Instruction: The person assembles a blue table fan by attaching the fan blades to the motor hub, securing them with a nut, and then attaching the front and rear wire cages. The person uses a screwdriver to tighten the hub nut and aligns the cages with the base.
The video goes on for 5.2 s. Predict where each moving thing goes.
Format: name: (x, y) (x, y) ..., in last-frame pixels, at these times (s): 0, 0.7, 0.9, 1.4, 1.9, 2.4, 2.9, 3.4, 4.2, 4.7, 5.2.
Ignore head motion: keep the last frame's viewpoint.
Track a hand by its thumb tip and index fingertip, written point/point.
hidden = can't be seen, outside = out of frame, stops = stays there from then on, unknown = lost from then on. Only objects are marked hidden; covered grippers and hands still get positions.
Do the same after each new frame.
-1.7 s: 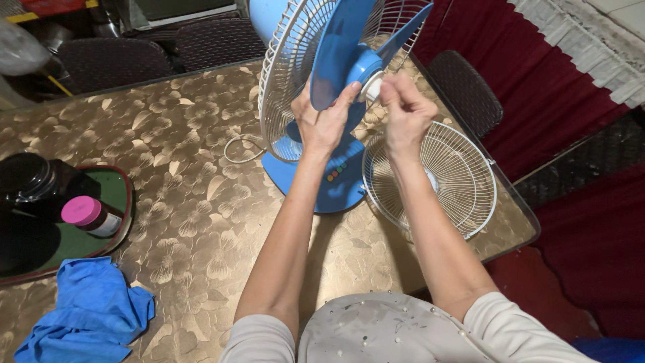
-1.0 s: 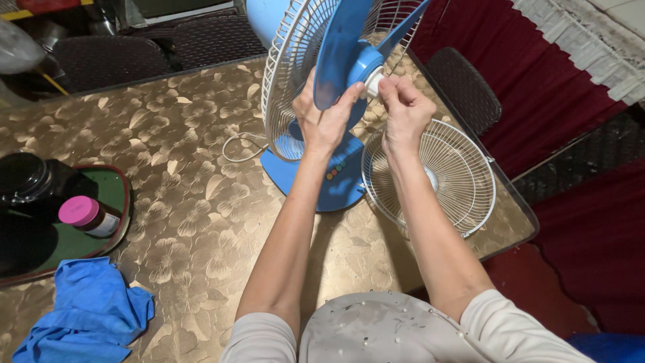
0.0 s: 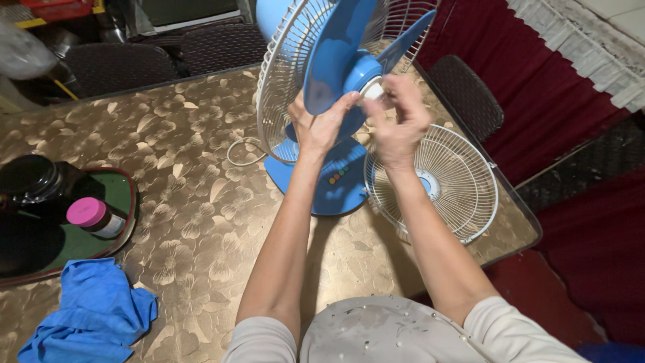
white hub nut: (373, 90) (371, 93) (370, 92) (370, 92) (365, 93) (365, 95) (362, 96) (366, 94) (367, 92) (358, 83) (358, 83)
blue fan blades: (358, 69) (357, 70) (356, 69) (355, 69) (351, 71) (354, 70) (350, 71) (353, 72) (348, 70) (322, 80) (322, 80)
left hand: (355, 94)/(337, 91) (354, 93)/(338, 92) (353, 93)/(339, 95) (352, 92)/(339, 95) (344, 89)/(334, 94) (345, 90)/(333, 89) (343, 91)/(333, 89) (345, 92)/(333, 87) (342, 95)/(335, 95) (325, 138)/(314, 128) (378, 173)/(373, 164)
right hand: (367, 102)/(381, 83) (389, 83)/(376, 91) (371, 96)/(373, 88) (362, 102)/(375, 89) (379, 81)/(360, 105) (370, 89)/(365, 101) (369, 86)/(361, 99) (363, 92)/(364, 105) (362, 91)/(367, 107) (382, 171)/(384, 162) (410, 233)/(406, 225)

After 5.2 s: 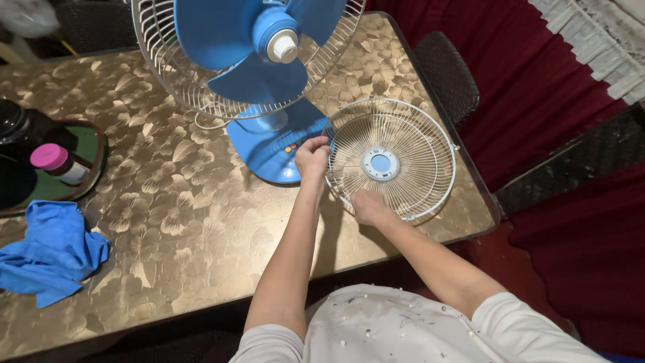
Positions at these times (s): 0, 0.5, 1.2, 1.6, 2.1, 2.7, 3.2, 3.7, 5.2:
white wire front cage: (389, 161) (388, 167) (387, 178) (363, 146) (337, 137) (360, 102) (354, 60) (319, 77) (267, 21)
left hand: (328, 149)/(325, 139) (317, 169)/(314, 157) (292, 152)/(282, 136) (239, 132)/(251, 118) (187, 131)/(204, 146) (212, 147)/(230, 145) (228, 140)/(240, 140) (241, 148)/(256, 154) (143, 104)/(166, 100)
right hand: (360, 212)/(358, 205) (370, 197)/(366, 195) (438, 138)/(433, 139) (469, 90)/(467, 113) (448, 50)/(442, 54) (513, 71)/(479, 65) outside/(503, 5) (419, 21)/(424, 30) outside

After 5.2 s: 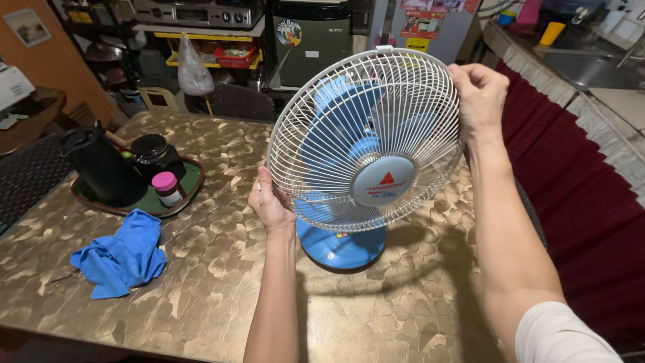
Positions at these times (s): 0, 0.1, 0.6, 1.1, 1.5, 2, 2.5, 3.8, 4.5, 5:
left hand: (260, 169)/(275, 170) (262, 168)/(277, 171) (267, 169)/(281, 168) (273, 171)/(272, 170) (267, 171)/(269, 169) (262, 171)/(268, 167) (259, 172)/(273, 165) (276, 165)/(271, 162) (274, 158)/(270, 160) (274, 158)/(268, 158)
right hand: (453, 69)/(450, 75) (451, 68)/(449, 73) (451, 77)/(453, 78) (453, 79)/(450, 77) (454, 81)/(450, 79) (457, 81)/(452, 79) (459, 83)/(453, 83) (472, 105)/(458, 123) (464, 89)/(455, 94) (463, 90)/(458, 91)

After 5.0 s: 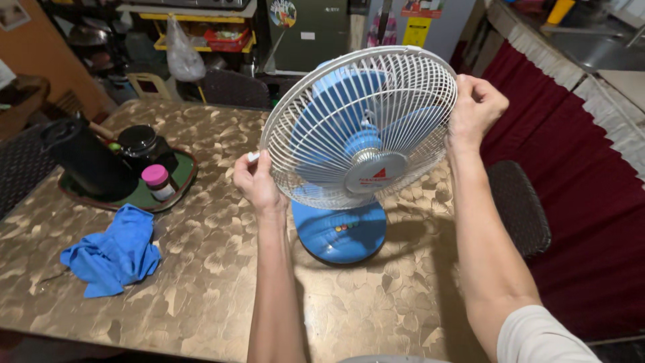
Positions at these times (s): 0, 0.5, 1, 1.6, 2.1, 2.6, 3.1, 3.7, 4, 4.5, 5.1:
left hand: (265, 152)/(259, 152) (251, 139)/(249, 146) (255, 144)/(253, 147) (247, 154)/(251, 156) (252, 156)/(252, 159) (252, 155)/(253, 159) (250, 155)/(253, 156) (252, 157)/(253, 158) (251, 158)/(253, 160) (249, 161)/(253, 154) (256, 163)/(243, 152)
right hand: (465, 77)/(460, 79) (484, 103)/(466, 121) (461, 119)/(444, 121) (462, 111)/(449, 124) (456, 112)/(447, 131) (459, 112)/(449, 123) (457, 117)/(453, 113) (454, 120)/(451, 115) (454, 118)/(451, 119) (453, 117)/(451, 128) (457, 118)/(454, 127)

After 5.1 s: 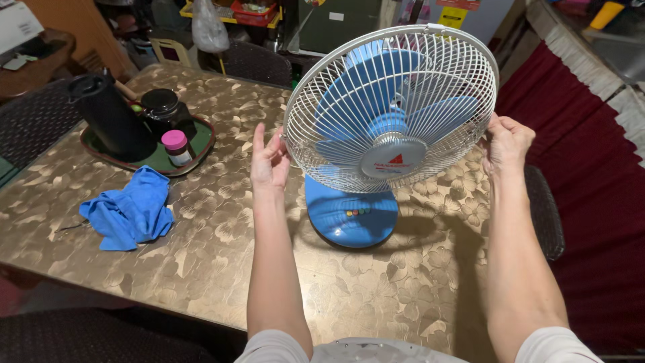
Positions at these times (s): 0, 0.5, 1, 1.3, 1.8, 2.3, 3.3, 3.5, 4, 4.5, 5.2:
white wire front cage: (390, 111) (392, 113) (392, 111) (395, 108) (383, 108) (369, 107) (366, 105) (366, 105) (363, 105) (382, 121) (384, 130)
left hand: (276, 138)/(264, 126) (282, 143)/(277, 130) (300, 134)/(284, 123) (348, 132)/(278, 101) (482, 145)/(503, 118) (495, 104)/(495, 94) (493, 112)/(506, 100) (490, 113)/(505, 103) (494, 119)/(507, 106) (443, 214)/(446, 207) (363, 196)/(354, 182)
right hand: (488, 111)/(484, 120) (485, 110)/(484, 123) (492, 108)/(484, 116) (497, 110)/(484, 109) (498, 116)/(501, 102) (483, 131)/(483, 120) (477, 127)/(474, 126) (501, 125)/(485, 125) (474, 142)/(478, 138) (475, 154)/(465, 140) (409, 192)/(388, 183)

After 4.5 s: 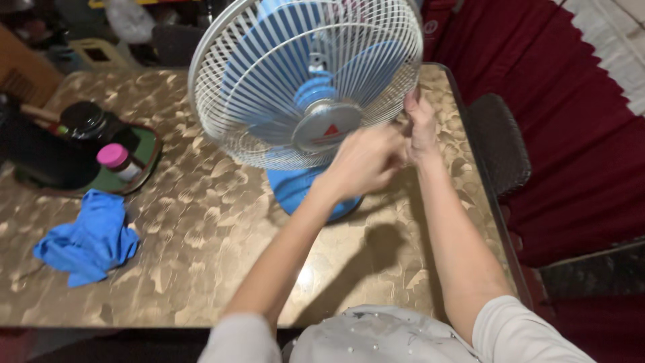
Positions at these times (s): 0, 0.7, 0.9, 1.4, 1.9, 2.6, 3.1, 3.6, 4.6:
white wire front cage: (307, 83) (321, 90) (324, 86) (328, 91) (326, 90) (321, 93) (324, 91) (329, 90) (321, 81)
left hand: (386, 167)/(388, 160) (317, 165)/(305, 152) (317, 162)/(301, 149) (306, 168)/(288, 155) (307, 167)/(296, 153) (309, 165)/(297, 153) (289, 172)/(274, 150) (306, 164)/(279, 147) (302, 163)/(285, 151)
right hand: (412, 96)/(402, 82) (362, 149)/(340, 145) (352, 151)/(333, 154) (334, 155)/(321, 148) (361, 147)/(326, 145) (359, 133)/(324, 144) (350, 148)/(313, 145) (350, 146)/(313, 146) (347, 144)/(319, 147)

